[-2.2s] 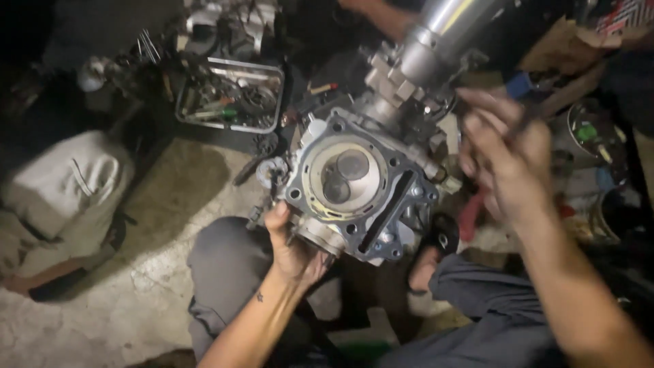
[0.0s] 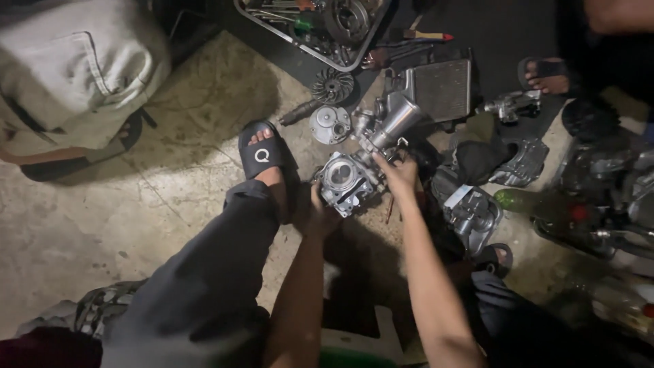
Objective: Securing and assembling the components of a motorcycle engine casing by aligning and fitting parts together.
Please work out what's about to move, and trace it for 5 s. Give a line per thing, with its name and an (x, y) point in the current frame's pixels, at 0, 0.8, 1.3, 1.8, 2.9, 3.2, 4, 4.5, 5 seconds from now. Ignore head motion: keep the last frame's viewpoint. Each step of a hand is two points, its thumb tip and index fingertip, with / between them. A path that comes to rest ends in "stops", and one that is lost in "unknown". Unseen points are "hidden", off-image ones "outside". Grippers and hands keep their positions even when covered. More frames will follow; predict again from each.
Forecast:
red utility knife: (391, 204) (409, 215) (403, 237) (395, 253) (385, 218) (385, 211) (372, 223) (366, 236) (365, 235)
left hand: (324, 169)/(338, 177) (317, 189)/(314, 187) (316, 191)/(315, 195) (343, 199)/(318, 187) (349, 204)/(322, 179) (348, 205)/(320, 179) (343, 203)/(321, 180) (349, 202)/(320, 180) (350, 203)/(320, 180)
right hand: (374, 152)/(392, 150) (394, 160)/(404, 158) (392, 199)/(393, 196) (394, 209)/(386, 214) (379, 208)/(382, 209) (374, 206)/(374, 209) (378, 210)/(374, 210) (375, 208)/(370, 210) (371, 206)/(368, 209)

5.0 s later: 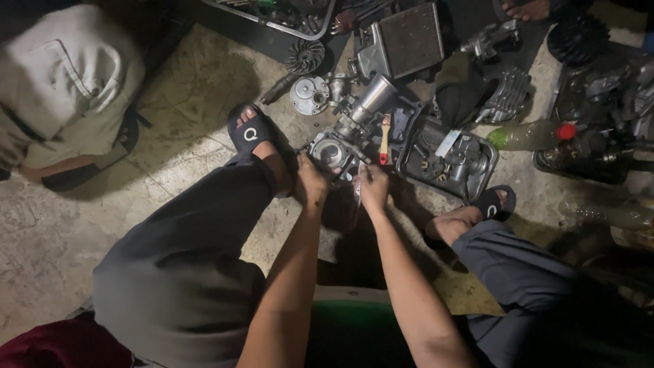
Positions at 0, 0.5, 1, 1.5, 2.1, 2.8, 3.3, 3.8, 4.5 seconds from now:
red utility knife: (357, 194) (356, 191) (355, 190) (358, 184) (355, 190) (355, 186) (355, 185) (361, 189) (374, 194)
left hand: (338, 167)/(306, 151) (336, 168)/(308, 152) (336, 168)/(308, 152) (336, 168)/(308, 150) (335, 171)/(306, 151) (333, 171)/(307, 152) (336, 170)/(308, 153) (335, 169)/(306, 153) (356, 191)/(357, 171)
right hand: (358, 166)/(356, 169) (359, 166)/(357, 170) (360, 165)/(359, 168) (364, 167)/(360, 170) (363, 168)/(360, 172) (362, 169)/(359, 172) (359, 167)/(358, 168) (362, 169)/(359, 171) (385, 172)/(381, 173)

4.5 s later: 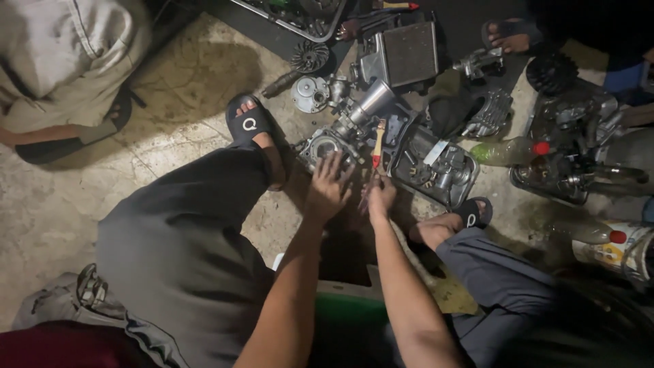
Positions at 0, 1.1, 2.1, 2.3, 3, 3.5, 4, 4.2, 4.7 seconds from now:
red utility knife: (365, 194) (357, 192) (350, 195) (350, 195) (348, 196) (351, 195) (349, 190) (350, 189) (357, 179)
left hand: (352, 187)/(354, 167) (317, 159)/(294, 153) (312, 159)/(303, 154) (317, 162)/(307, 157) (312, 156)/(306, 152) stops
right hand: (378, 174)/(373, 175) (359, 171)/(357, 173) (350, 172)/(350, 174) (350, 172)/(349, 173) (350, 170)/(348, 173) (358, 168)/(353, 175) stops

